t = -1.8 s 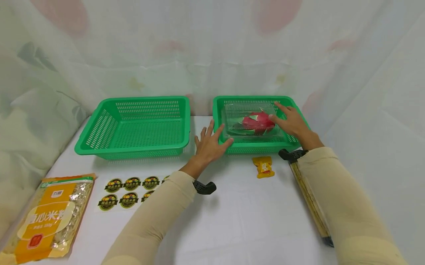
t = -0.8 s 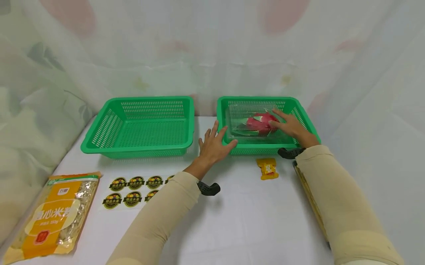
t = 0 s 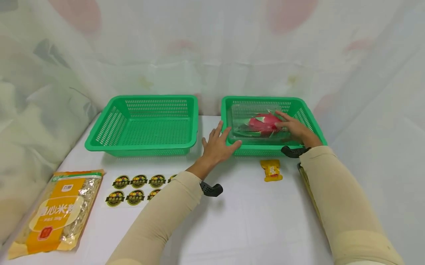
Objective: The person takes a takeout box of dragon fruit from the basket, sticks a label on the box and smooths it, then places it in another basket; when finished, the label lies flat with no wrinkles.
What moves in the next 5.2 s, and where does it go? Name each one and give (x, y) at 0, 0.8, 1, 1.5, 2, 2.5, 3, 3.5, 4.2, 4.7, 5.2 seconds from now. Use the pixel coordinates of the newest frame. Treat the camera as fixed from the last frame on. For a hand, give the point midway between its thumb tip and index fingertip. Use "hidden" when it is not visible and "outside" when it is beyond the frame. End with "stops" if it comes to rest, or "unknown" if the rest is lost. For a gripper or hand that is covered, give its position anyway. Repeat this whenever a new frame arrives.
clear plastic box with dragon fruit: (260, 121) (259, 120) (259, 119) (259, 119) (264, 118) (268, 116) (271, 113) (265, 117) (257, 126) (247, 136) (239, 148)
right hand: (271, 117) (276, 112) (276, 111) (278, 111) (288, 112) (295, 111) (298, 107) (296, 109) (291, 118) (284, 131) (277, 145)

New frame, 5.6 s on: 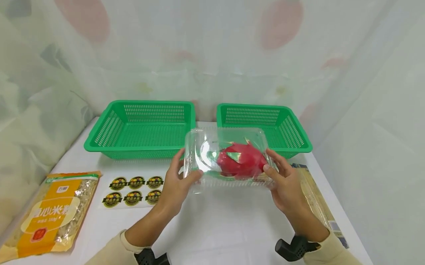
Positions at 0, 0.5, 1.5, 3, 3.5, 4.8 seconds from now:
clear plastic box with dragon fruit: (227, 158) (223, 169) (220, 183) stops
left hand: (188, 159) (185, 171) (185, 184) (185, 186) (181, 185) (148, 179)
right hand: (262, 157) (257, 172) (251, 185) (247, 187) stops

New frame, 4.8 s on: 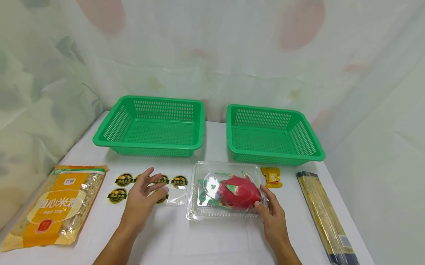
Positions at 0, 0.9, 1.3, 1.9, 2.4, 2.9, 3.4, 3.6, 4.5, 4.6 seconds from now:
left hand: (155, 178) (123, 172) (115, 172) (112, 175) (114, 178) (111, 178) (112, 175) (113, 175) (116, 176) (117, 177)

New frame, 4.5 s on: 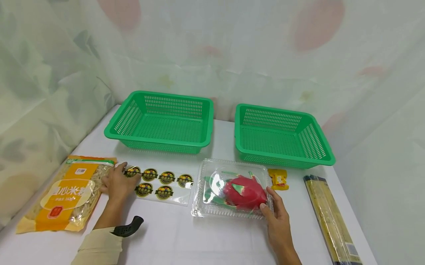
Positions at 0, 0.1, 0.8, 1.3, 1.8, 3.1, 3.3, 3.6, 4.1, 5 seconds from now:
round black and gold label: (133, 172) (133, 172) (133, 172) (129, 171) (124, 173) (126, 173) (126, 173) (124, 171) stops
left hand: (125, 169) (125, 170) (121, 170) (116, 171) (111, 169) (115, 172) (115, 173) (112, 172) stops
right hand: (260, 195) (260, 195) (260, 195) (260, 195) (260, 195) (264, 192) (269, 189) (267, 179) (240, 162) (192, 148)

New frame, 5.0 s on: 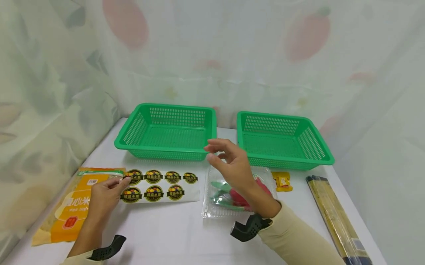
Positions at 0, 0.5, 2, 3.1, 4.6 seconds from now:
round black and gold label: (133, 177) (134, 177) (136, 177) (136, 179) (148, 174)
right hand: (203, 150) (178, 148) (135, 166) (131, 169) (141, 163)

